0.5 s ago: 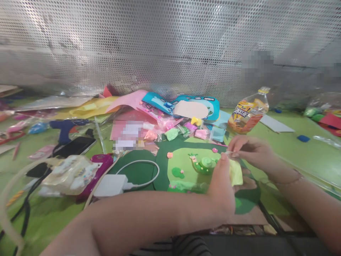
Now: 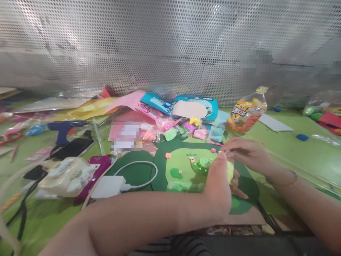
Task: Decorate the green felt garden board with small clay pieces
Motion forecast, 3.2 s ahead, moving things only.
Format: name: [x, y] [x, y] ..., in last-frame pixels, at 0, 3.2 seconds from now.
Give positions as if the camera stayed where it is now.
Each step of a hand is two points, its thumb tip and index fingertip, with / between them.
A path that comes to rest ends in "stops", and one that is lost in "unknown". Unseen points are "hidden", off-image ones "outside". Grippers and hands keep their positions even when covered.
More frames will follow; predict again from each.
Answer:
clear bag of pale yellow clay: [230, 171] [257, 194]
left hand: [219, 150]/[234, 163] [252, 169]/[255, 169]
right hand: [226, 155]/[222, 153] [250, 164]/[251, 169]

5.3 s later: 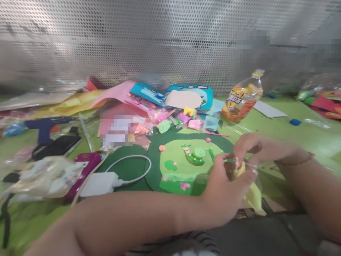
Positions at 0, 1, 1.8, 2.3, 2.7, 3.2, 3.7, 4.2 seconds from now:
clear bag of pale yellow clay: [250, 191] [246, 189] [246, 188] [244, 187] [243, 187] stops
small pale yellow clay piece: hidden [229, 144] [235, 155] [234, 157] [233, 155] [229, 139] [225, 133] [228, 128]
left hand: [256, 170]/[237, 160] [250, 170]/[236, 162] [250, 170]/[235, 160] [248, 168]/[232, 162] [246, 170]/[231, 162] stops
right hand: [246, 168]/[239, 168] [233, 142]/[229, 142] [240, 159]/[230, 154] [236, 162]/[230, 159] [233, 156]/[232, 156] [233, 144]/[228, 139] [227, 137]/[224, 132] [230, 126]/[229, 130]

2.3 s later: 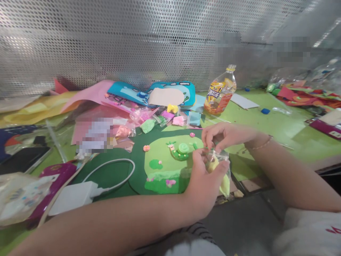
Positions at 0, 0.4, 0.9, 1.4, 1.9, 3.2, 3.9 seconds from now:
small pale yellow clay piece: [213, 149] [212, 148] [208, 133] [204, 128] [206, 123] [205, 115] [207, 120]
right hand: [215, 154]/[210, 152] [212, 148]/[212, 148] [211, 137]/[207, 133] [207, 132]/[203, 127] [207, 121]/[208, 125] [209, 114]/[206, 111] [208, 123]/[207, 112]

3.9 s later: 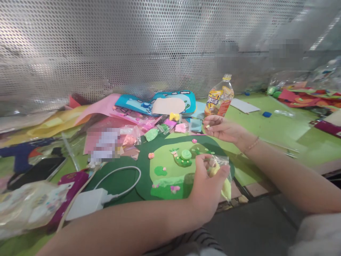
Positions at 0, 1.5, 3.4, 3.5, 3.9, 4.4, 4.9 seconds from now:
clear bag of pale yellow clay: [223, 180] [218, 171] hidden hidden hidden hidden hidden
small pale yellow clay piece: [207, 127] [207, 146] [161, 142] [162, 142] stops
left hand: [224, 164]/[213, 160] [219, 158]/[205, 151] unknown
right hand: [209, 130]/[207, 119] [209, 146]/[207, 145] [172, 143]/[159, 145] [174, 142]/[160, 144] [178, 142]/[162, 144] [177, 142]/[162, 145] [178, 143]/[165, 146]

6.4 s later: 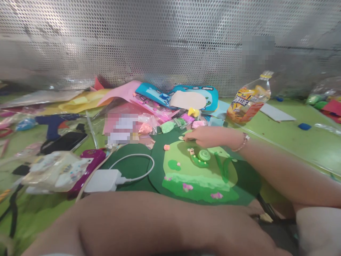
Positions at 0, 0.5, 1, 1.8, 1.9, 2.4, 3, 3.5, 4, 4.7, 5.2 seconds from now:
right hand: [199, 141]/[190, 146] [200, 136]/[189, 141] [197, 139]/[183, 142] [199, 141]/[187, 143] [200, 140]/[188, 143] [202, 136]/[191, 140] [202, 141]/[184, 142] [193, 142]/[177, 140] [194, 143]/[180, 142] [194, 138]/[181, 138] [192, 140]/[177, 140]

